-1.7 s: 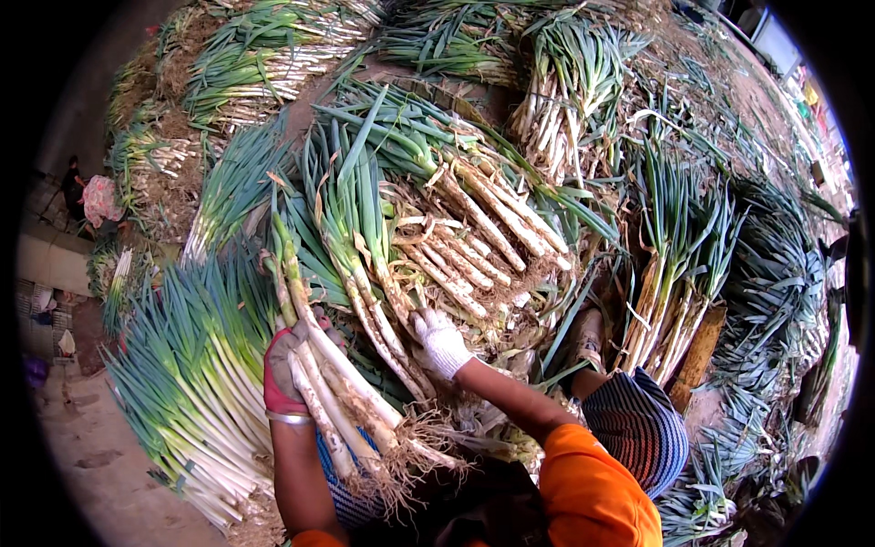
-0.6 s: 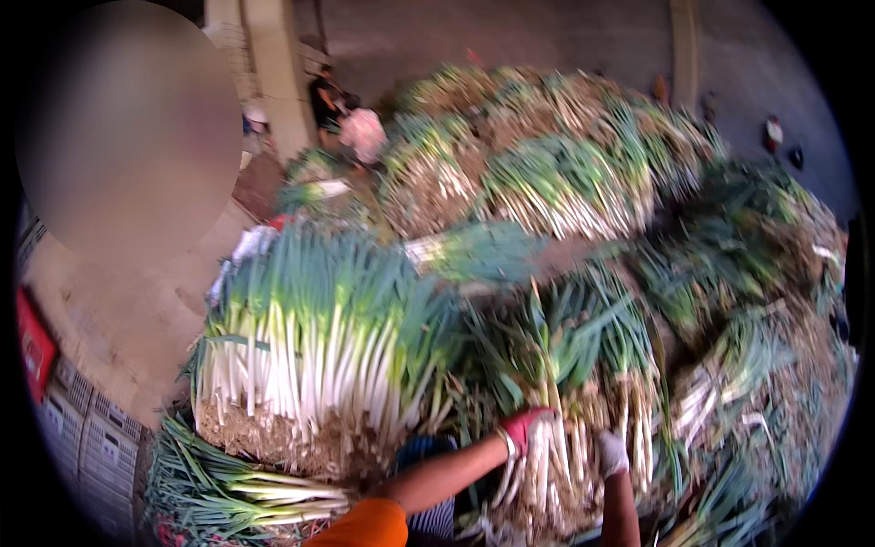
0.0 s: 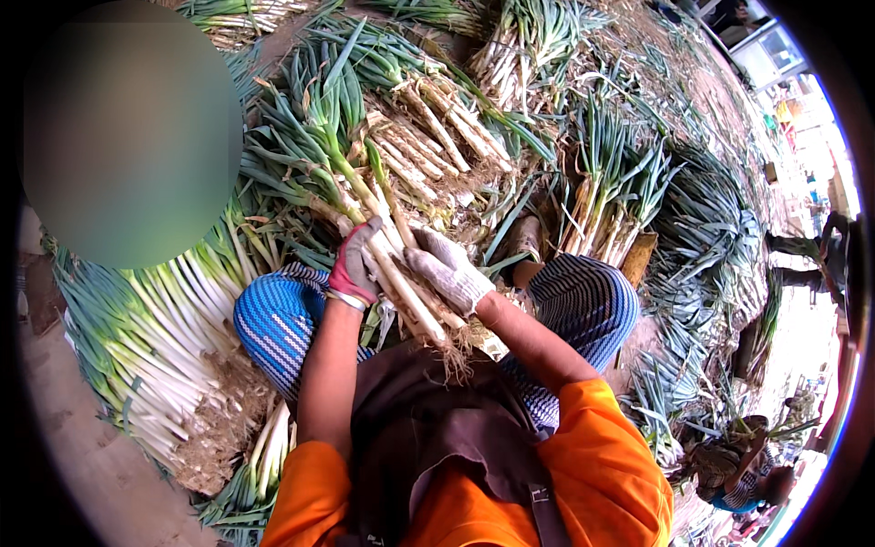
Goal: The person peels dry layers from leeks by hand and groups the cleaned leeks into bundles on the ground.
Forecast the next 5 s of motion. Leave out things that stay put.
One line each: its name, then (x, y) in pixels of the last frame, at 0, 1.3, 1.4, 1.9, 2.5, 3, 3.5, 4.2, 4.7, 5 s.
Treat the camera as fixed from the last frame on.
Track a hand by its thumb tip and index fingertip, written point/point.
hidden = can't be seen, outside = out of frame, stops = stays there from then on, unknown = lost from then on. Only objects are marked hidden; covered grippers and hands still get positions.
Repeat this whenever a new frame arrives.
bunch of leeks: (372, 232) (369, 292) (371, 285) (366, 255) (686, 145) (594, 200) (588, 200) (584, 170) stops
pair of unpeeled leeks: hidden hidden hidden hidden hidden (331, 166) (331, 166) (331, 166) (322, 161) (329, 144)
left hand: (367, 222)/(384, 220) (380, 332)/(389, 317) (382, 331)/(388, 311) (347, 273)/(382, 271) (657, 159)/(630, 123) (375, 183)/(388, 187) (344, 162)/(357, 167) (267, 135)/(290, 129) (287, 135)/(310, 130) (300, 129)/(322, 129)
right hand: (405, 261)/(410, 237) (403, 343)/(392, 335) (394, 357)/(388, 335) (385, 401)/(380, 351) (626, 201)/(625, 182) (555, 260)/(570, 257) (550, 262)/(576, 254) (378, 158)/(392, 139) (343, 193)/(348, 165) (398, 179)/(417, 161)

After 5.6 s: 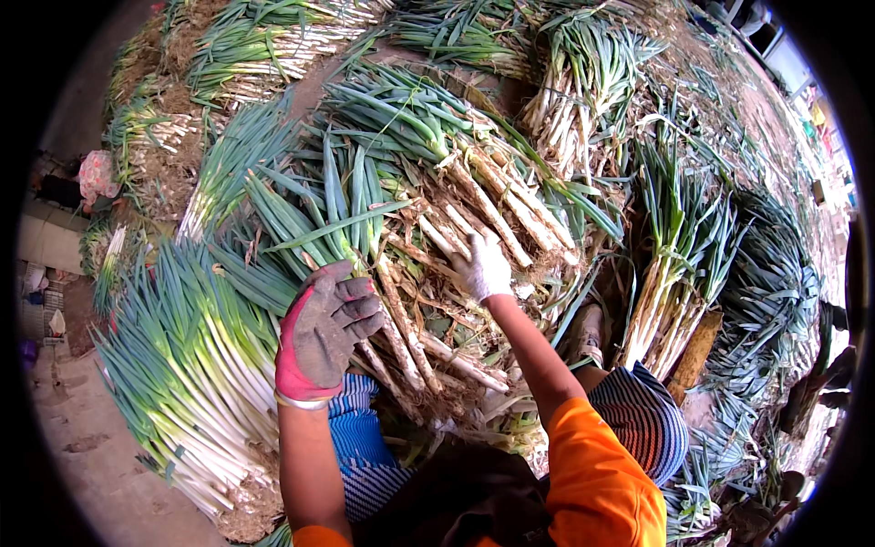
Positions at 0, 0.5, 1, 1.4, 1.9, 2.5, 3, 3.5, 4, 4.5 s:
bunch of leeks: hidden hidden hidden (403, 265) (229, 255) (295, 274) (309, 275) (315, 270) (323, 272) (326, 272)
unpeeled leek: (437, 235) (416, 256) (415, 252) (413, 259) (409, 270) (409, 270) (409, 270) (409, 270) (409, 270) hidden
unpeeled leek: hidden hidden hidden hidden (465, 176) (465, 176) (465, 176) (430, 194) (455, 207) (455, 207)
left hand: (318, 282)/(346, 269) (331, 282)/(358, 274) (350, 279)/(375, 273) (363, 291)/(381, 288) (211, 305)/(242, 264) (290, 284)/(316, 270) (300, 285)/(335, 278) (313, 284)/(344, 280) (318, 284)/(352, 281) (317, 288)/(353, 282)
right hand: (454, 261)/(470, 246) (424, 303)/(439, 287) (438, 297)/(433, 292) (417, 330)/(424, 316) (422, 321)/(425, 312) (453, 252)/(459, 236) (448, 254)/(464, 233) (455, 251)/(454, 232) (443, 255)/(444, 236) (471, 223)/(485, 208)

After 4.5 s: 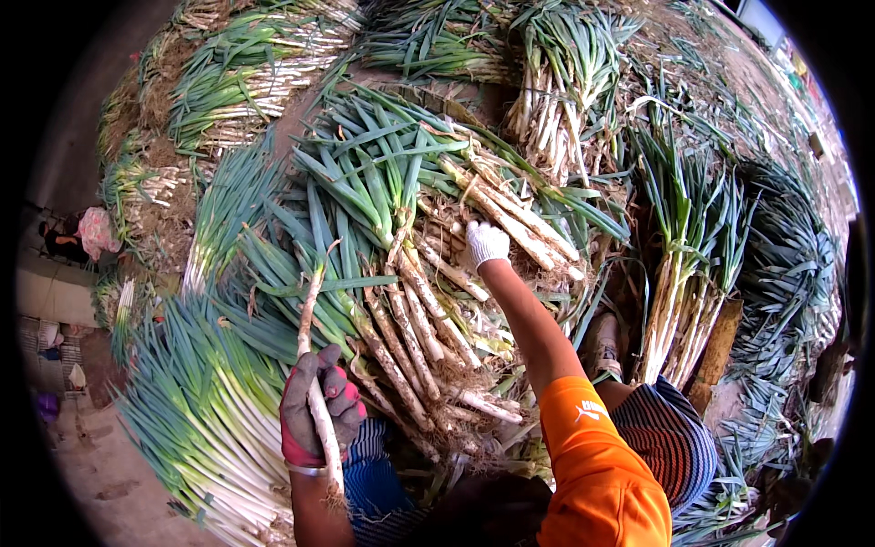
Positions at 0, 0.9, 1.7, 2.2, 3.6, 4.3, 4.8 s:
bunch of leeks: (305, 342) (314, 343) (323, 346) (254, 374) (354, 367) (126, 397) (301, 364)
handful of unpeeled leeks: hidden hidden hidden (482, 198) (482, 198) (475, 184) (430, 234)
left hand: (299, 359)/(334, 348) (315, 357)/(349, 349) (332, 350)/(358, 345) (290, 394)/(328, 362) (375, 362)/(396, 352) (183, 414)/(192, 388) (292, 367)/(313, 353)
right hand: (462, 247)/(475, 229) (479, 249)/(487, 249) (439, 314)/(442, 311) (421, 375)/(428, 375) (418, 393)/(420, 367) (512, 248)/(530, 206) (450, 316)/(449, 299)

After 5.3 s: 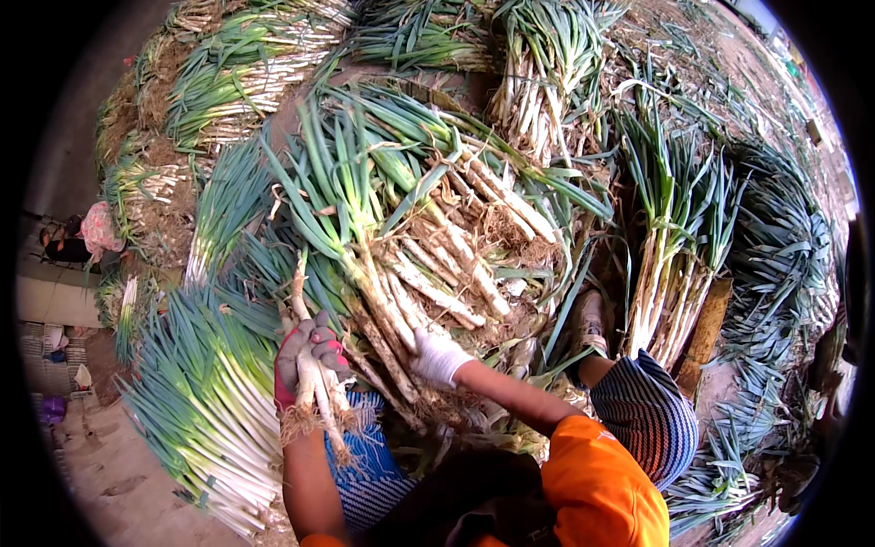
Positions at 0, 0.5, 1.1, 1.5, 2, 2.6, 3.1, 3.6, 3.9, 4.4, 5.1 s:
bunch of leeks: (301, 335) (294, 330) (299, 330) (309, 329) (280, 335) (284, 329) (298, 321) (306, 318) (355, 342) (339, 312) (283, 273)
handful of unpeeled leeks: (366, 267) (387, 251) (387, 251) hidden hidden hidden hidden hidden hidden hidden hidden
handful of unpeeled leeks: (481, 178) (479, 175) (446, 181) (355, 239) (338, 281) stops
long leafy leek: hidden hidden hidden hidden (418, 228) (362, 240) (371, 243) stops
left hand: (300, 321)/(321, 310) (291, 330)/(311, 316) (299, 338)/(318, 324) (309, 331)/(328, 321) (267, 338)/(292, 317) (278, 340)/(302, 322) (287, 331)/(313, 316) (305, 330)/(324, 319) (372, 335)/(386, 331) (326, 316)/(346, 302) (234, 348)/(252, 318)
right hand: (412, 357)/(418, 336) (493, 217)/(520, 189) (451, 244)/(455, 232) (395, 323)/(400, 287) (423, 293)/(429, 269) (359, 252)/(381, 214) (430, 196)/(435, 186) (426, 239)/(434, 235) (392, 277)/(404, 261) (466, 215)/(488, 199) (511, 203)/(516, 186)

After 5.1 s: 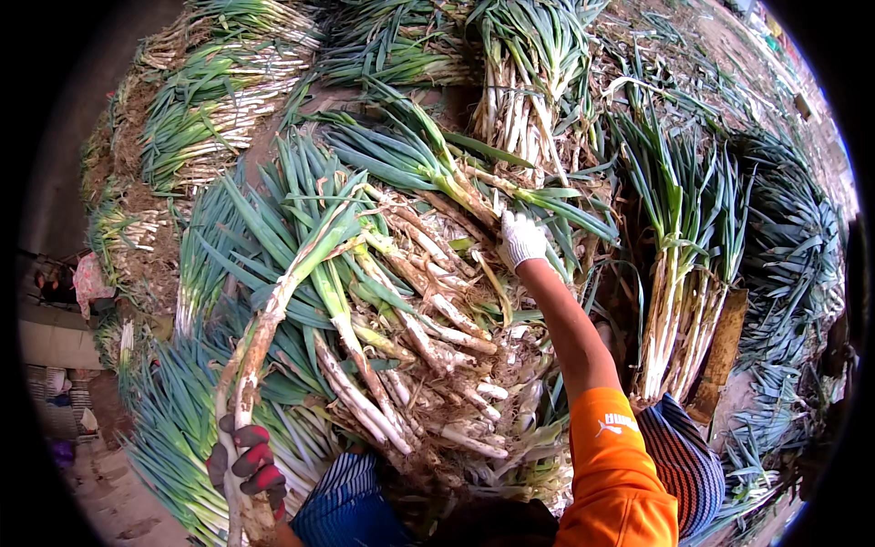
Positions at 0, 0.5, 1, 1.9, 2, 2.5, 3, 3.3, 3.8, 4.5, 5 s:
bunch of leeks: (249, 362) (256, 371) (272, 369) (378, 438) (376, 450) outside hidden outside hidden outside outside
left hand: (211, 449)/(223, 417) (227, 439)/(239, 409) (239, 432)/(251, 402) (386, 412)/(400, 409) (388, 406)/(402, 403) (433, 476)/(458, 463) (396, 498)/(421, 481) (444, 477)/(458, 458) (384, 507)/(406, 491) (464, 486)/(481, 467) (463, 505)/(486, 486)
right hand: (505, 233)/(509, 213) (450, 248)/(467, 218) (445, 259)/(458, 242) (407, 425)/(429, 383) (413, 413)/(426, 373) (408, 409)/(398, 399) (307, 433)/(332, 371) (418, 435)/(423, 407) (406, 453)/(410, 368) (436, 532)/(451, 487) (502, 531)/(513, 489)

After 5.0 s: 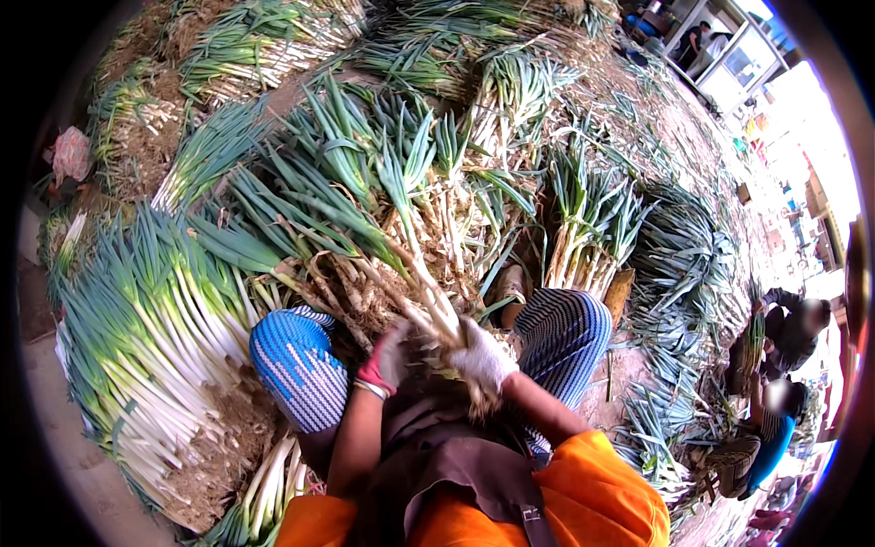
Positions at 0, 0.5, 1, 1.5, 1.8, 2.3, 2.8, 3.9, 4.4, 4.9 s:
bunch of leeks: (410, 280) (525, 248) (642, 213) (581, 216) (551, 233) stops
large leafy leek: hidden hidden hidden hidden hidden (372, 208) (359, 180) (349, 250) (350, 239) (352, 248)
left hand: (410, 328)/(427, 327) (397, 204)/(438, 202) (410, 170)/(421, 174) (284, 199)/(294, 203) (288, 174)/(301, 175) (279, 182)/(300, 176) (298, 178)/(326, 182) (331, 193)/(341, 193) (324, 183)/(355, 182) (335, 180)/(361, 190)
right hand: (441, 359)/(449, 325) (456, 393)/(473, 343) (587, 273)/(609, 264) (561, 254)/(573, 243) (407, 224)/(410, 195) (359, 235)/(368, 237) (413, 285)/(409, 279) (359, 252)/(354, 234) (390, 197)/(381, 197) (385, 285)/(384, 281)

